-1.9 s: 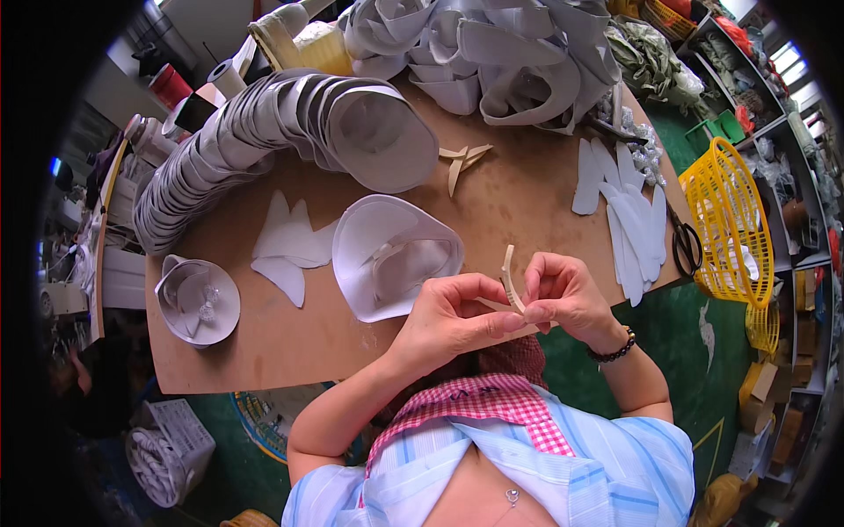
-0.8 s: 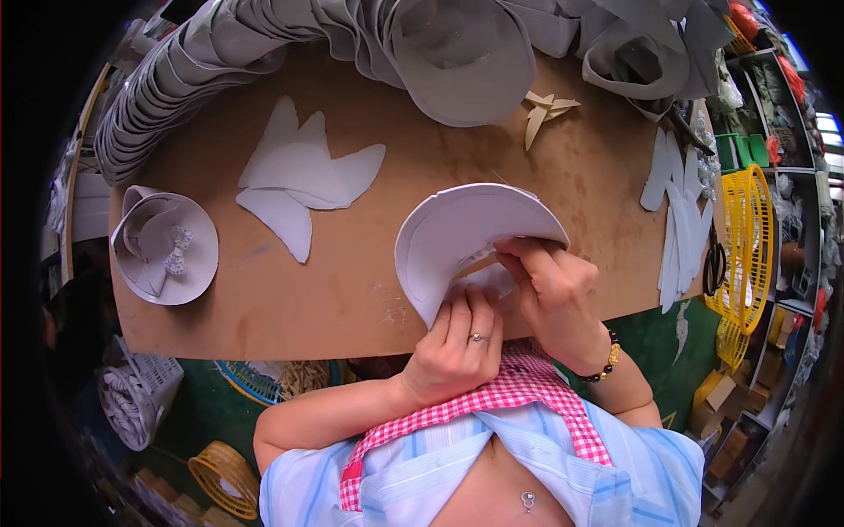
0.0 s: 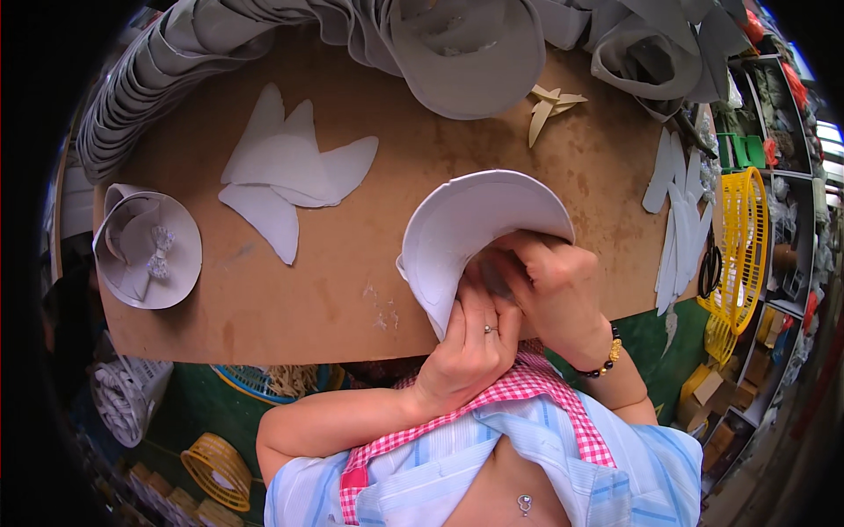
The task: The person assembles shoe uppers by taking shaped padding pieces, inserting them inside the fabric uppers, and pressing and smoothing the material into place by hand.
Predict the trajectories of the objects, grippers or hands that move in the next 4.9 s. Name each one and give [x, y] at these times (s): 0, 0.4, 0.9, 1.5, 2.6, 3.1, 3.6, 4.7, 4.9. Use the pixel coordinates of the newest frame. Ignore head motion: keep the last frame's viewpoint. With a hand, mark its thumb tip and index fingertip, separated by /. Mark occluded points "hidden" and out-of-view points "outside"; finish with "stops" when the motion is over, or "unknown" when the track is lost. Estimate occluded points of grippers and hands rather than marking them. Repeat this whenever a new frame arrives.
white shoe upper with rhinestone bow: [472, 231] [487, 230] [481, 224] [479, 241] [466, 222] [467, 242] [465, 243] [511, 210] [472, 217]
left hand: [492, 306]/[482, 291] [499, 304]/[485, 279] [498, 300]/[484, 268] [461, 328]/[462, 295] [452, 287]/[448, 274] [460, 335]/[451, 321] [456, 323]/[451, 298] [480, 288]/[490, 267] [441, 277]/[449, 239]
right hand: [507, 258]/[504, 242] [514, 248]/[521, 237] [525, 272]/[520, 241] [496, 288]/[485, 254] [490, 272]/[481, 262] [488, 284]/[474, 256] [492, 291]/[481, 262] [620, 225]/[609, 192] [556, 261]/[523, 211]

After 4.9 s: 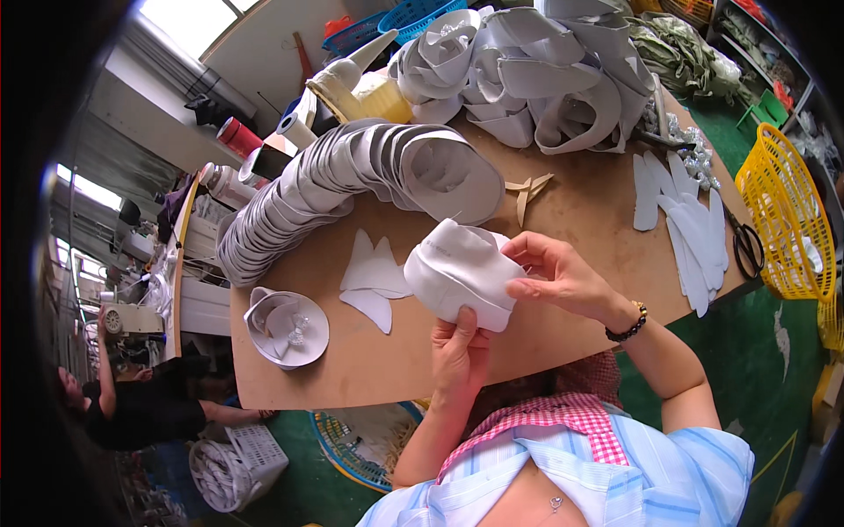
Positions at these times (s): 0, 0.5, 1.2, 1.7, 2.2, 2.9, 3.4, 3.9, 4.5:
white shoe upper with rhinestone bow: [462, 273] [433, 282] [431, 294] [430, 314] [452, 316] [468, 312] [473, 312] [461, 319] [474, 309]
left hand: [464, 316]/[466, 294] [429, 322]/[432, 292] [428, 344]/[446, 315] [418, 371]/[418, 331] [455, 371]/[454, 335] [468, 367]/[467, 340] [477, 368]/[472, 340] [470, 372]/[456, 338] [470, 359]/[462, 333]
right hand: [512, 281]/[500, 264] [460, 283]/[464, 288] [462, 334]/[465, 316] [478, 350]/[480, 335] [487, 363]/[483, 346] [502, 368]/[512, 352] [501, 346]/[482, 332] [496, 358]/[495, 336] [500, 367]/[508, 353]

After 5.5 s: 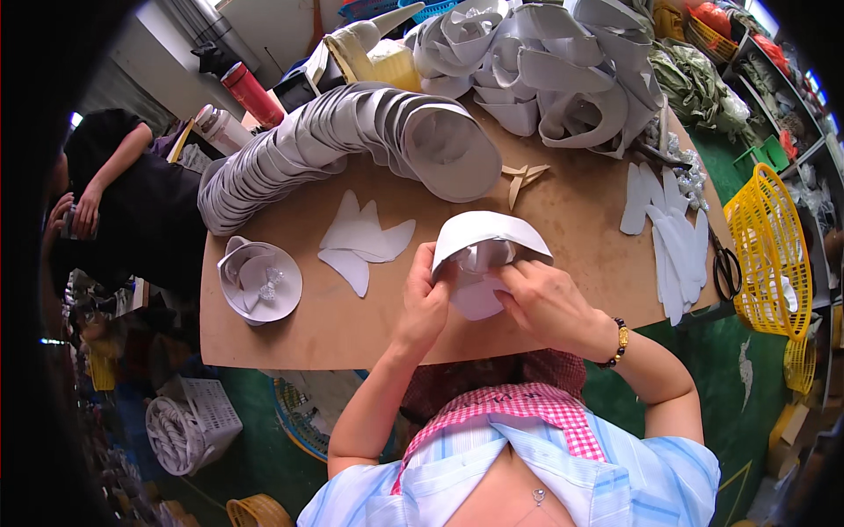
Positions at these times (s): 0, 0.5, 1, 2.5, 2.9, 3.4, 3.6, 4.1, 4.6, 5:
white shoe upper with rhinestone bow: [485, 257] [466, 268] [474, 271] [471, 268] [466, 271] [461, 290] [455, 296] [440, 298] [425, 300] [393, 281]
left hand: [456, 262]/[457, 247] [454, 284]/[436, 251] [468, 316]/[467, 287] [459, 316]/[464, 291] [433, 306]/[448, 277] [425, 335]/[426, 309] [401, 334]/[406, 304] [387, 337]/[401, 314] [383, 335]/[392, 313] [368, 331]/[380, 316]
right hand: [502, 286]/[500, 274] [487, 266]/[507, 276] [490, 308]/[492, 301] [516, 325]/[502, 286] [484, 319]/[468, 300] [473, 351]/[459, 330] [468, 360]/[455, 333] [445, 344]/[424, 308] [443, 356]/[424, 329] [430, 342]/[407, 312]

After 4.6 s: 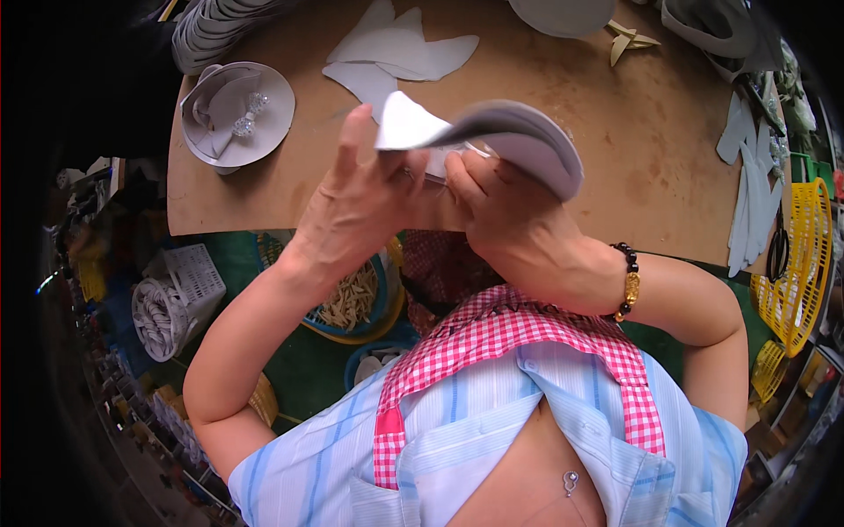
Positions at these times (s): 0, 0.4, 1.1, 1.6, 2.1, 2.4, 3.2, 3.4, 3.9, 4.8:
white shoe upper with rhinestone bow: [475, 142] [430, 108] [499, 95] [466, 129] [447, 143] [445, 148] [439, 154] [437, 154] [420, 131] [521, 125]
left hand: [404, 183]/[423, 152] [381, 176]/[402, 155] [446, 166]/[459, 148] [463, 185]/[469, 162] [437, 184]/[435, 154] [433, 200]/[440, 163] [401, 220]/[413, 189] [400, 221]/[413, 190] [392, 221]/[395, 188] [465, 203]/[484, 165]
right hand: [483, 224]/[463, 183] [469, 202]/[442, 155] [574, 160]/[571, 144] [505, 173]/[496, 150] [508, 176]/[503, 161] [505, 193]/[484, 162] [470, 200]/[428, 177] [474, 204]/[425, 184] [454, 205]/[415, 177] [584, 181]/[536, 146]

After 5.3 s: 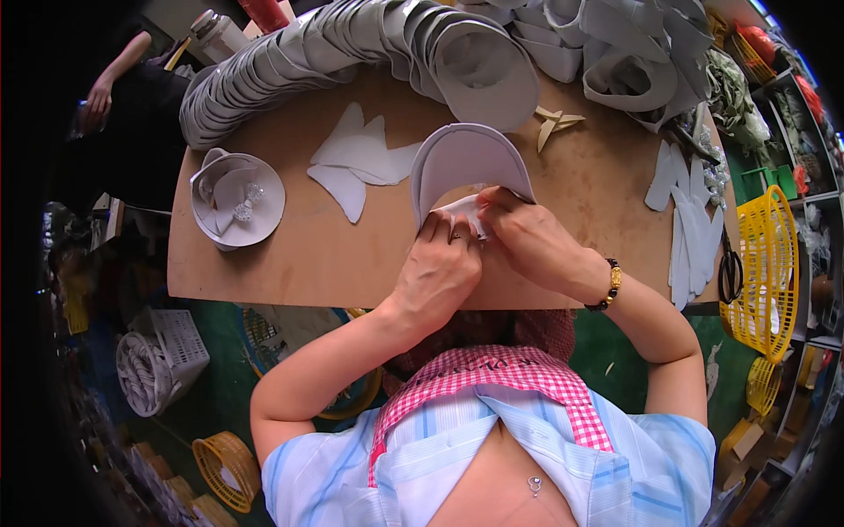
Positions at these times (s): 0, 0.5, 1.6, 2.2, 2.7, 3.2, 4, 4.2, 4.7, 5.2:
white shoe upper with rhinestone bow: [471, 174] [457, 180] [457, 188] [491, 176] [465, 178] [478, 174] [496, 237] [504, 234] [472, 74] [503, 53]
left hand: [454, 256]/[462, 226] [463, 235]/[464, 228] [454, 244]/[459, 230] [461, 222]/[470, 200] [383, 172]/[414, 174] [433, 264]/[455, 235] [438, 217]/[458, 212] [443, 213]/[455, 208] [443, 120]/[458, 106] [239, 174]/[208, 159]
right hand: [500, 231]/[492, 218] [498, 241]/[485, 225] [501, 244]/[487, 225] [532, 217]/[526, 194] [477, 257]/[490, 241] [499, 290]/[510, 267] [562, 210]/[524, 203] [562, 217]/[540, 213] [529, 103]/[543, 62] [533, 45]/[552, 6]

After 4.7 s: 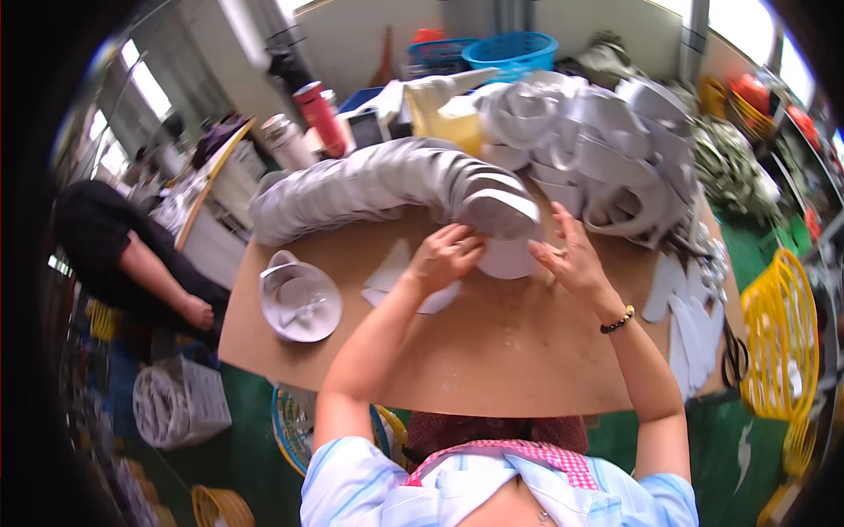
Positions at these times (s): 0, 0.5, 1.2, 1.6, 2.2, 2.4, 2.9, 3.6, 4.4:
white shoe upper with rhinestone bow: [501, 217] [528, 195] stops
white shoe upper: [302, 302] [312, 294] [288, 327] [310, 372] [531, 347] [536, 340] [522, 331] stops
white shoe upper: [295, 298] [307, 293] [339, 275] [330, 306] stops
flat white crescent padding piece: [400, 274] [400, 274] [400, 274] [400, 274] [400, 274] [400, 274] [400, 274] [416, 278] [441, 235]
left hand: [478, 258]/[489, 247] [310, 275]/[285, 256] [259, 328]/[247, 315] [295, 329]/[299, 309] [514, 383]/[518, 361] [504, 378]/[518, 364] [446, 344]/[433, 335] [430, 328]/[420, 304] [414, 297]/[389, 260]
right hand: [546, 243]/[557, 204] [551, 185]/[563, 147] [337, 244]/[335, 245] [349, 296]/[347, 295] [566, 322]/[559, 313] [557, 315]/[565, 311] [495, 299]/[501, 264] [407, 277]/[408, 264] [423, 229]/[429, 227]

